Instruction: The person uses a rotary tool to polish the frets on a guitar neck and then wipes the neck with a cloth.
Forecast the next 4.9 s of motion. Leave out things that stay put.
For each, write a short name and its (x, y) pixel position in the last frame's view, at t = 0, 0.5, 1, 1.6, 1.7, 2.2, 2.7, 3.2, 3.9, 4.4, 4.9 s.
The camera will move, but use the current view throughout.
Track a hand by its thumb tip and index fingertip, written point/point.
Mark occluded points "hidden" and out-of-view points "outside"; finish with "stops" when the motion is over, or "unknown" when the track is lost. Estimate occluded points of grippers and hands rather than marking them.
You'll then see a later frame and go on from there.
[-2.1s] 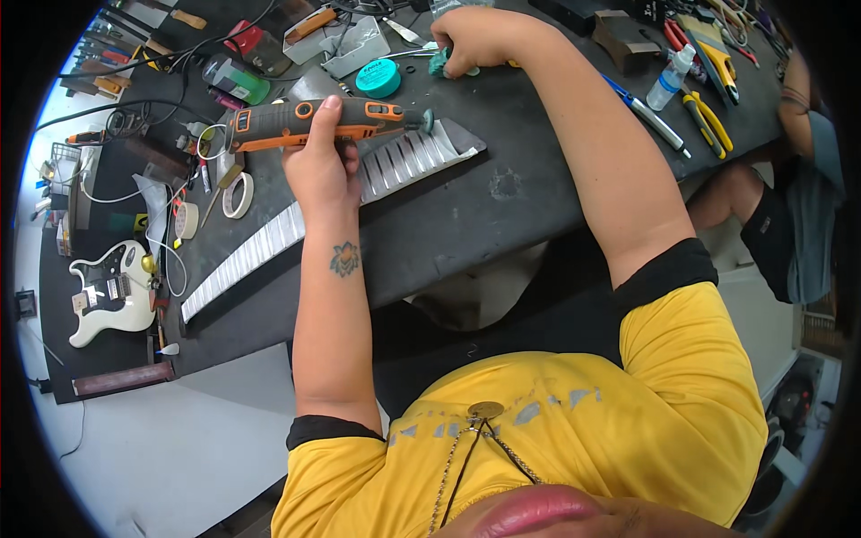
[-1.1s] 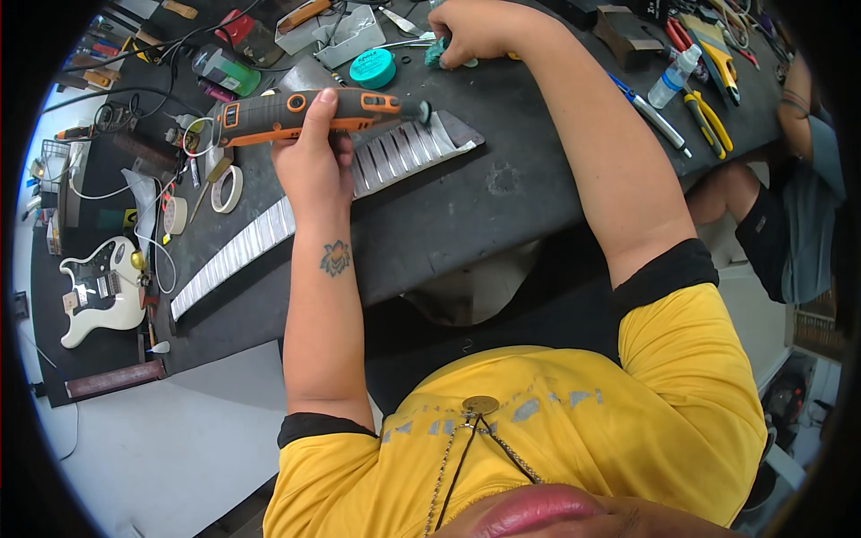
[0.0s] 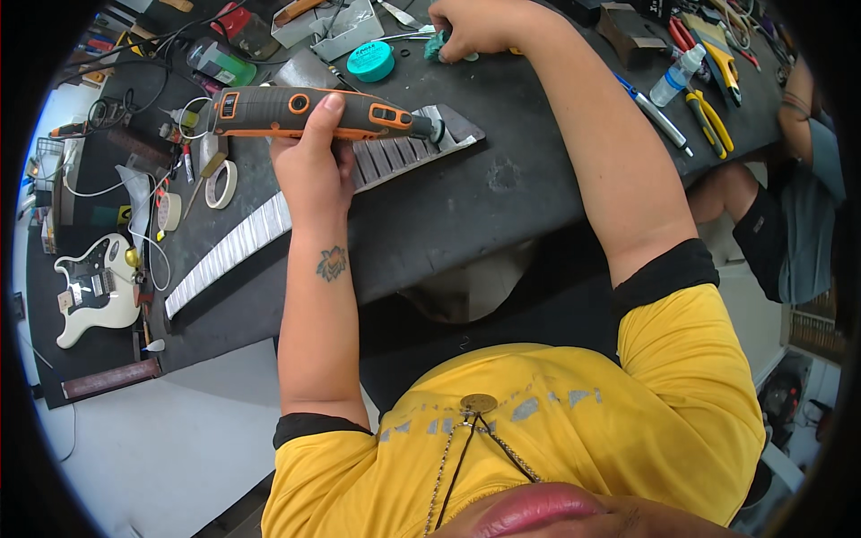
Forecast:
orange and gray rotary tool: (316, 113) (323, 117) (314, 106) (303, 112) (302, 111) (302, 111) (306, 113) (315, 119) (305, 113) (283, 116) (297, 113)
green polishing compound piece: (435, 46) (435, 46) (436, 47) (436, 46) (436, 46) (436, 47) (436, 48) (436, 48) (437, 48) (417, 67) (409, 75)
left hand: (337, 99)/(337, 105) (343, 102)/(338, 108) (331, 85)/(328, 94) (316, 90)/(312, 100) (316, 90)/(312, 101) (315, 91)/(311, 103) (318, 94)/(314, 102) (326, 100)/(325, 107) (321, 92)/(318, 101) (299, 92)/(292, 95) (340, 93)/(322, 84)
right hand: (455, 56)/(453, 40) (454, 57)/(452, 40) (455, 57)/(454, 40) (454, 56)/(453, 40) (455, 57)/(455, 43) (454, 57)/(456, 44) (455, 56)/(455, 41) (455, 56)/(454, 40) (456, 56)/(455, 41) (436, 66)/(438, 48) (425, 73)/(436, 66)

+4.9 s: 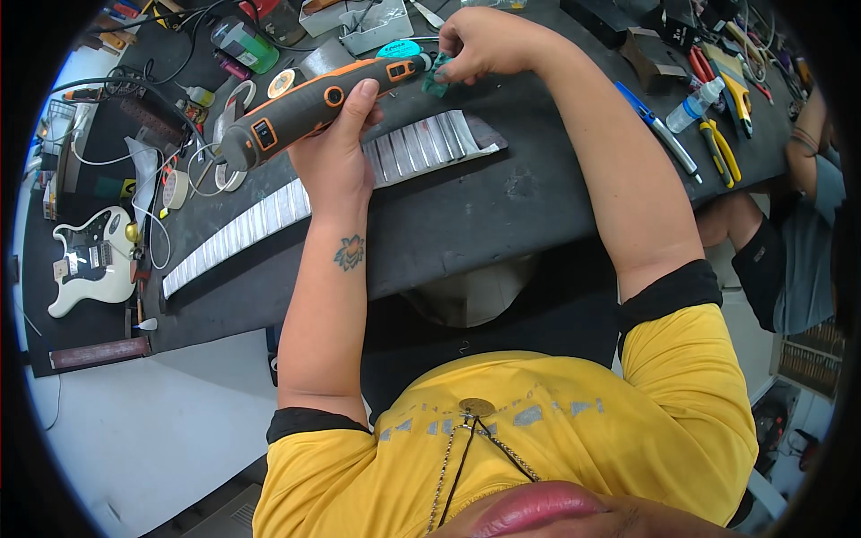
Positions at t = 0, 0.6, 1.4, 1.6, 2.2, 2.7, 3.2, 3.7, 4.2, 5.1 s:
orange and gray rotary tool: (323, 101) (322, 104) (312, 110) (315, 108) (316, 111) (318, 109) (322, 112) (325, 116) (314, 109) (307, 109)
green polishing compound piece: (436, 77) (438, 64) (444, 48) (445, 48) (443, 52) stops
left hand: (369, 86)/(351, 75) (367, 87)/(349, 76) (330, 92)/(322, 99) (335, 90)/(329, 97) (337, 93)/(330, 101) (340, 94)/(334, 100) (344, 101)/(341, 105) (347, 104)/(345, 108) (333, 94)/(332, 101) (324, 91)/(318, 100)
right hand: (452, 76)/(463, 71) (453, 61)/(459, 59) (458, 49)/(474, 37) (460, 50)/(474, 38) (459, 53)/(471, 37) (460, 55)/(471, 41) stops

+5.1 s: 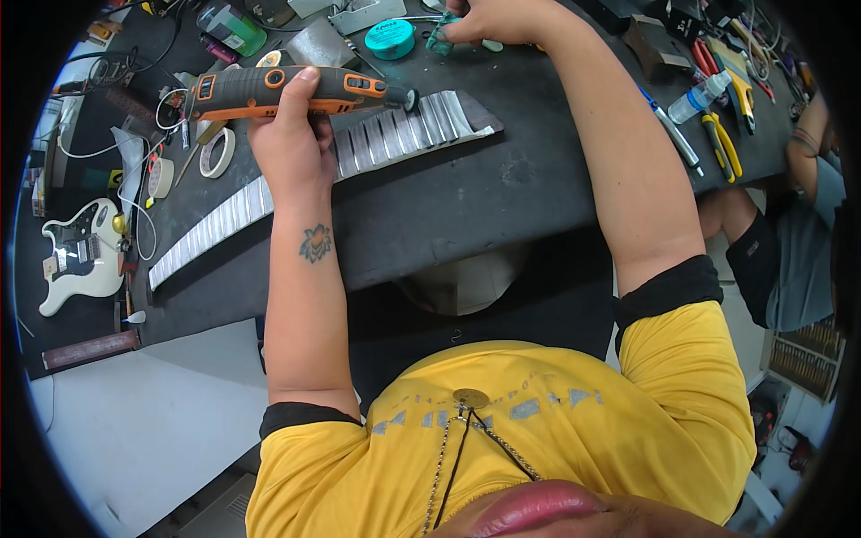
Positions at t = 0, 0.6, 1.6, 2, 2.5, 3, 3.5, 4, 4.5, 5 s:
orange and gray rotary tool: (292, 90) (289, 90) (301, 98) (300, 98) (278, 91) (294, 100) (297, 101) (264, 104) (276, 109) (278, 109)
green polishing compound piece: (440, 36) (441, 37) (440, 43) (437, 45) (433, 47) (418, 53) (417, 50) (451, 39) stops
left hand: (310, 71)/(304, 80) (303, 73)/(305, 80) (316, 85)/(316, 92) (316, 86)/(319, 92) (304, 68)/(297, 73) (347, 85)/(326, 70) (347, 84)/(326, 71) (294, 82)/(276, 76) (292, 93)/(285, 98) (296, 90)/(290, 95)

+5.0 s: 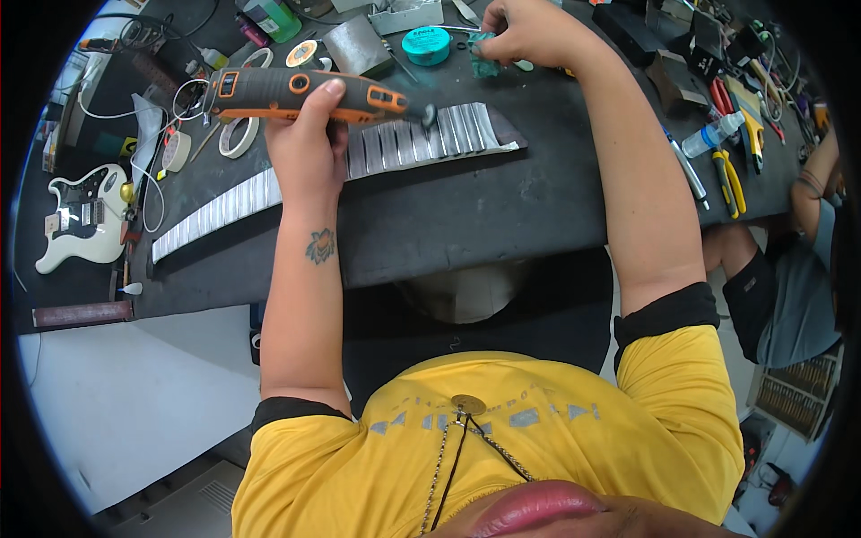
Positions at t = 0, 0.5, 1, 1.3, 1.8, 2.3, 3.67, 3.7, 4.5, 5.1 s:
left hand: (336, 80)/(328, 84) (337, 74)/(329, 80) (338, 87)/(334, 90) (339, 93)/(335, 94) (341, 100)/(337, 100) (330, 70)/(323, 78) (316, 85)/(311, 91) (317, 87)/(313, 92) (325, 100)/(315, 100) (327, 102)/(325, 107)

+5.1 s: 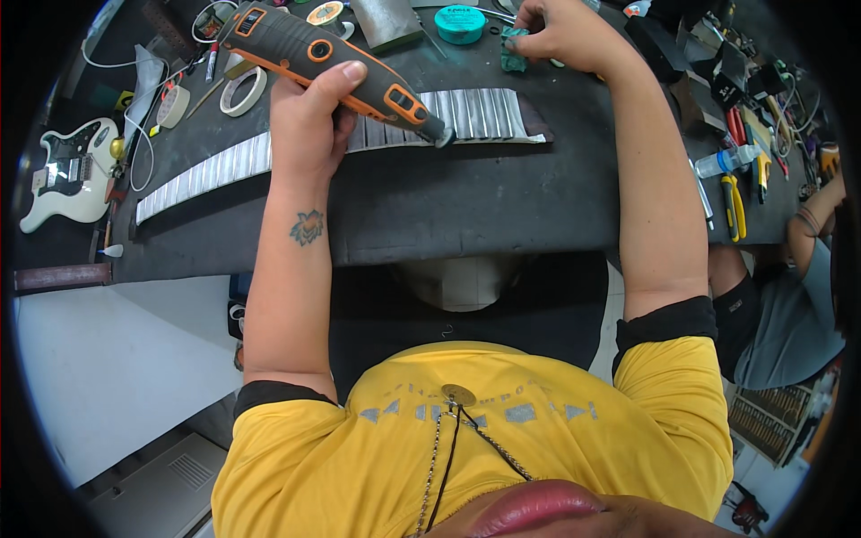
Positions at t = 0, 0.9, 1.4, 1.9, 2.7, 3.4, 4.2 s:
orange and gray rotary tool: (331, 67) (309, 65) (322, 70) (320, 70) (312, 56) (308, 58) (305, 63)
green polishing compound piece: (513, 50) (459, 47) (460, 47) (465, 41) (494, 13) (490, 19) (488, 22)
left hand: (354, 63)/(349, 68) (355, 52)/(339, 41) (383, 64)/(354, 47) (376, 63)/(354, 46) (331, 41)/(325, 50) (328, 42)/(321, 51) (327, 56)/(317, 56)
right hand: (525, 49)/(532, 37) (483, 54)/(492, 39) (476, 48)/(486, 40) (479, 40)/(489, 35) (510, 21)/(533, 16) (508, 26)/(529, 19) (505, 29)/(526, 21)

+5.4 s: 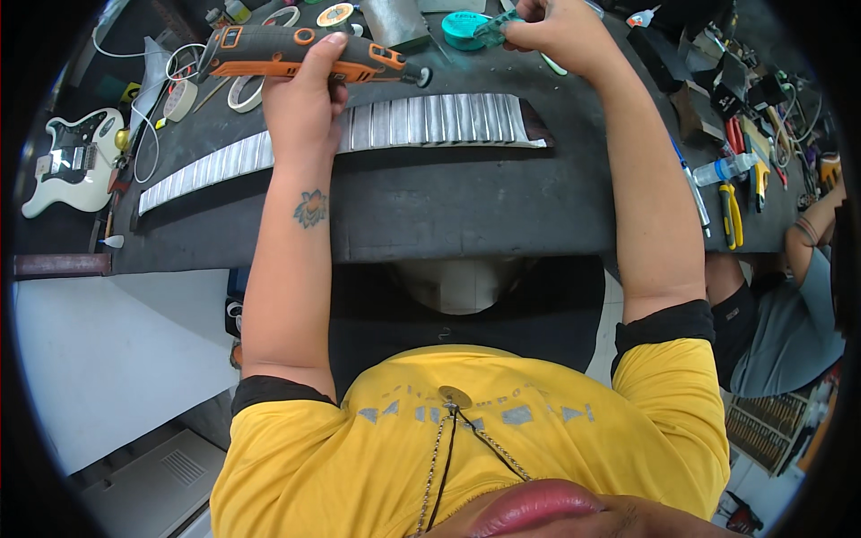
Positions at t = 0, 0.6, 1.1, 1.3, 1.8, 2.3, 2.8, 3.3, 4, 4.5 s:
orange and gray rotary tool: (313, 55) (304, 62) (303, 67) (305, 67) (306, 73) (303, 71) (304, 65) (285, 66) (312, 78) (280, 70)
green polishing compound piece: (492, 31) (493, 31) (491, 35) (494, 36) (494, 36) (494, 35) (494, 36) (459, 54) (451, 58) (476, 27)
left hand: (335, 39)/(327, 46) (320, 47)/(315, 54) (319, 53)/(318, 57) (320, 54)/(316, 61) (322, 63)/(322, 69) (323, 66)/(324, 69) (321, 55)/(321, 62) (309, 50)/(302, 45) (370, 76)/(338, 61) (295, 52)/(294, 53)
right hand: (509, 36)/(532, 29) (509, 36)/(530, 30) (508, 39)/(528, 32) (509, 40)/(529, 33) (510, 40)/(528, 32) (512, 40)/(529, 33) (512, 39)/(529, 33) (476, 53)/(486, 47) (466, 58)/(479, 50) (492, 30)/(505, 25)

